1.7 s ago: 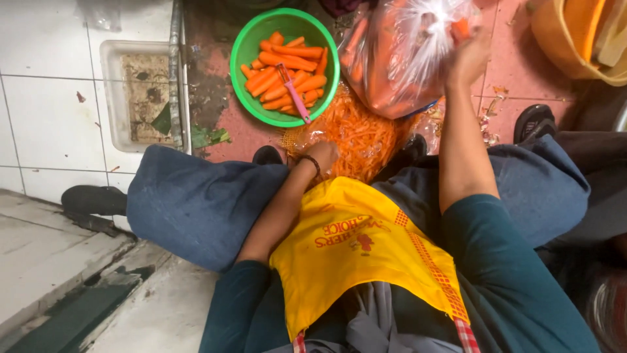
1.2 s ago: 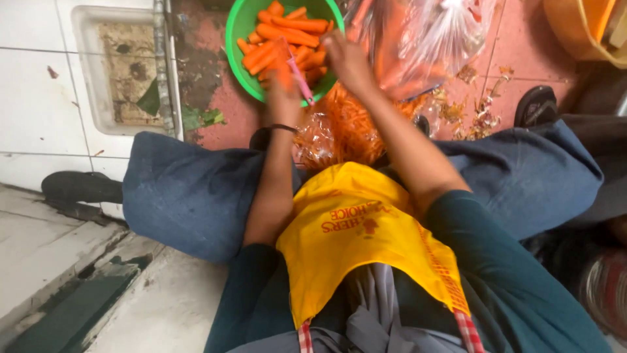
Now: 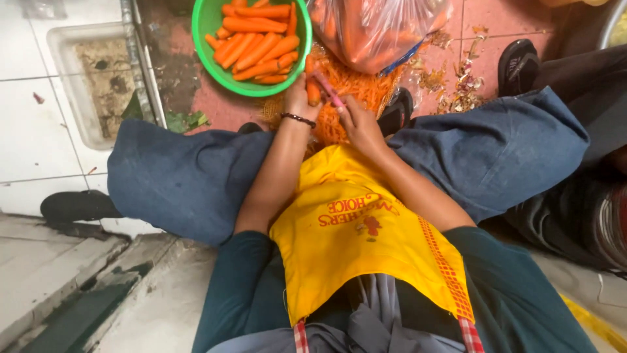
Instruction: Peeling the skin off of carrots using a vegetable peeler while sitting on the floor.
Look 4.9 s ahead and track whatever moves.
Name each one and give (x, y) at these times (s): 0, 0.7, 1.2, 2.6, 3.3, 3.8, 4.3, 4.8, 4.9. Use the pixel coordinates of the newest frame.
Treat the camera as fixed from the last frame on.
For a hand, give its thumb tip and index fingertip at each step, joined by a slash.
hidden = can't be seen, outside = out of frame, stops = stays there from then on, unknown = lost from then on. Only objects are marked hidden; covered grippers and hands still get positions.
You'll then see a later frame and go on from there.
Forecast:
slender carrot: (312, 82) (311, 88) (314, 85) (328, 93) (335, 100) (335, 100) (326, 91) (311, 82) (323, 89)
pink vegetable peeler: (328, 90) (341, 75) (322, 94) (336, 94) (362, 68) (358, 75) (336, 92) (324, 110) (337, 93)
left hand: (301, 69)/(315, 67) (297, 77)/(306, 76) (307, 73)/(314, 67) (324, 89)/(329, 78) (330, 87)/(339, 79) (327, 85)/(336, 82) (320, 82)/(326, 71) (302, 72)/(313, 69) (312, 78)/(322, 72)
right hand: (339, 107)/(338, 103) (343, 98)/(347, 96) (336, 106)/(339, 101) (347, 105)/(351, 105) (365, 82)/(369, 84) (361, 89)/(365, 88) (347, 102)/(353, 103) (335, 120)/(340, 118) (344, 102)/(349, 101)

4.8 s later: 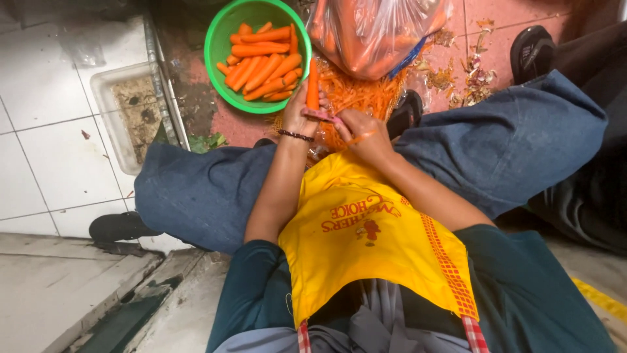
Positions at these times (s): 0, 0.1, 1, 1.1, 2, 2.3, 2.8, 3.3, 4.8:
slender carrot: (312, 89) (324, 95) (321, 90) (314, 87) (315, 87) (314, 89) (338, 102) (331, 99) (325, 95)
pink vegetable peeler: (321, 116) (332, 98) (341, 87) (323, 116) (322, 120) (322, 120) (366, 63) (343, 94) (327, 117)
left hand: (304, 81)/(315, 76) (314, 85)/(324, 78) (315, 79)/(326, 66) (308, 79)/(317, 67) (309, 79)/(315, 62) (307, 79)/(310, 61) (332, 90)/(340, 71) (324, 86)/(331, 68) (320, 84)/(334, 73)
right hand: (336, 124)/(341, 121) (344, 106)/(349, 104) (358, 96)/(364, 98) (341, 118)/(347, 118) (336, 127)/(344, 125) (337, 127)/(344, 124) (371, 83)/(375, 84) (355, 102)/(361, 102) (345, 123)/(351, 121)

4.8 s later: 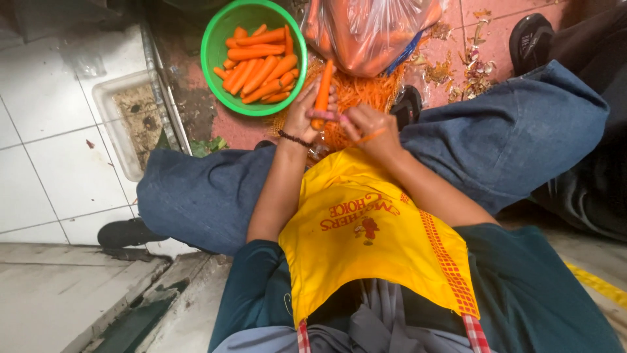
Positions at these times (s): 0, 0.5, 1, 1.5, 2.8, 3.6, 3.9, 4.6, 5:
slender carrot: (323, 94) (327, 107) (288, 48) (298, 57) stops
pink vegetable peeler: (326, 116) (366, 79) (365, 98) (365, 98) (365, 98) (365, 98) (365, 98) (365, 98) (350, 93)
clear plastic bag of carrots: (371, 24) (371, 24) (382, 2) outside outside outside outside (377, 21) (377, 21)
thick carrot with dark stem end: hidden hidden hidden hidden hidden (382, 23) (375, 30) (328, 37) (311, 125)
left hand: (317, 83)/(331, 71) (326, 93)/(335, 83) (301, 56)/(290, 40) outside (378, 8)/outside (364, 56)/(364, 44) (366, 63)/(370, 44) (311, 24)/(334, 25) (299, 117)/(315, 114)
right hand: (343, 122)/(349, 120) (368, 86)/(372, 85) (371, 48)/(371, 45) outside (434, 4)/(435, 8) (449, 10)/outside (376, 22)/(389, 5) (350, 54)/(358, 33) (359, 95)/(359, 91)

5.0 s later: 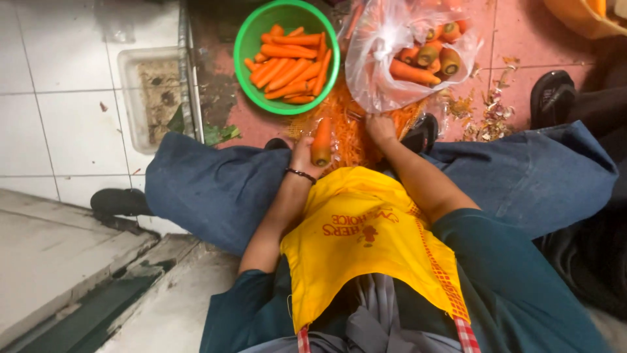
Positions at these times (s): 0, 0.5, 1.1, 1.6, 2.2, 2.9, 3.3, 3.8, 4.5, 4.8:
pink vegetable peeler: (361, 117) (348, 130) (334, 142) (334, 147) (336, 143) (332, 152) (362, 119) (384, 103) (350, 130) (351, 127)
thick carrot with dark stem end: (321, 141) (326, 130) (328, 137) (327, 126) (327, 127) (322, 131) (341, 140) (344, 139) (334, 128) (341, 136)
left hand: (312, 133)/(327, 132) (316, 123)/(329, 123) (320, 126)/(324, 134) (318, 122)/(327, 121) (321, 124)/(332, 122) (313, 126)/(329, 127) (327, 132)/(340, 131) (334, 135)/(348, 134) (326, 126)/(338, 125) (328, 128)/(342, 126)
right hand: (369, 120)/(370, 117) (359, 143)/(362, 138) (348, 153)/(349, 145) (347, 156)/(351, 154) (352, 148)/(357, 149) (346, 157)/(353, 156) (363, 133)/(369, 136) (384, 119)/(387, 111) (366, 136)/(370, 133) (359, 139)/(365, 140)

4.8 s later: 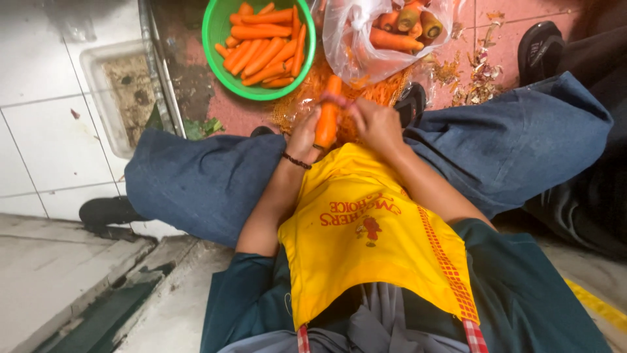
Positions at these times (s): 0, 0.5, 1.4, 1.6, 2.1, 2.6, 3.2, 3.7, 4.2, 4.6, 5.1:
pink vegetable peeler: (339, 101) (322, 128) (370, 70) (331, 122) (352, 91) (368, 74) (332, 111) (329, 110) (324, 130) (362, 81) (362, 81)
thick carrot with dark stem end: (329, 112) (312, 107) (334, 115) (317, 103) (325, 105) (334, 113) (316, 107) (320, 102) (316, 101) (330, 112) (333, 117)
left hand: (315, 105)/(329, 101) (300, 103)/(320, 104) (324, 112)/(339, 107) (308, 103)/(321, 94) (317, 104)/(330, 95) (321, 109)/(334, 103) (307, 102)/(321, 102) (307, 100)/(319, 97) (303, 99)/(312, 85) (322, 109)/(335, 97) (319, 110)/(332, 104)
right hand: (348, 113)/(355, 114) (338, 133)/(344, 130) (374, 89)/(377, 90) (345, 128)/(350, 127) (365, 104)/(369, 102) (368, 90)/(374, 86) (341, 124)/(352, 121) (344, 121)/(352, 122) (341, 136)/(349, 132) (373, 97)/(377, 97) (363, 97)/(369, 96)

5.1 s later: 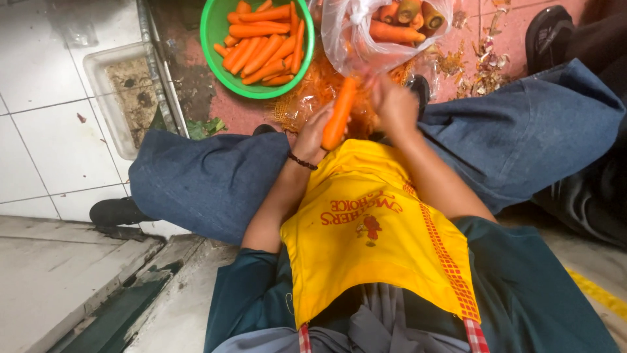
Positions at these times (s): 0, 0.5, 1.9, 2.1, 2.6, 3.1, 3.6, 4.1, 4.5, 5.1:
pink vegetable peeler: (368, 76) (330, 118) (361, 85) (384, 72) (334, 104) (325, 128) (348, 95) (381, 68) (332, 115) (385, 72)
thick carrot with dark stem end: (339, 114) (319, 102) (339, 116) (331, 100) (328, 104) (311, 99) (320, 100) (338, 108) (323, 101) (340, 111)
left hand: (325, 107)/(338, 100) (305, 99)/(319, 95) (330, 105)/(340, 93) (322, 98)/(339, 96) (313, 101)/(323, 100) (298, 99)/(311, 90) (310, 97)/(330, 97) (326, 106)/(339, 97) (306, 100)/(323, 103) (330, 108)/(334, 92)
right hand: (370, 93)/(375, 92) (342, 126)/(352, 125) (372, 95)/(379, 95) (384, 80)/(389, 79) (346, 116)/(355, 116) (341, 131)/(351, 129) (360, 107)/(368, 109) (377, 83)/(383, 81) (344, 123)/(355, 123) (382, 80)/(388, 81)

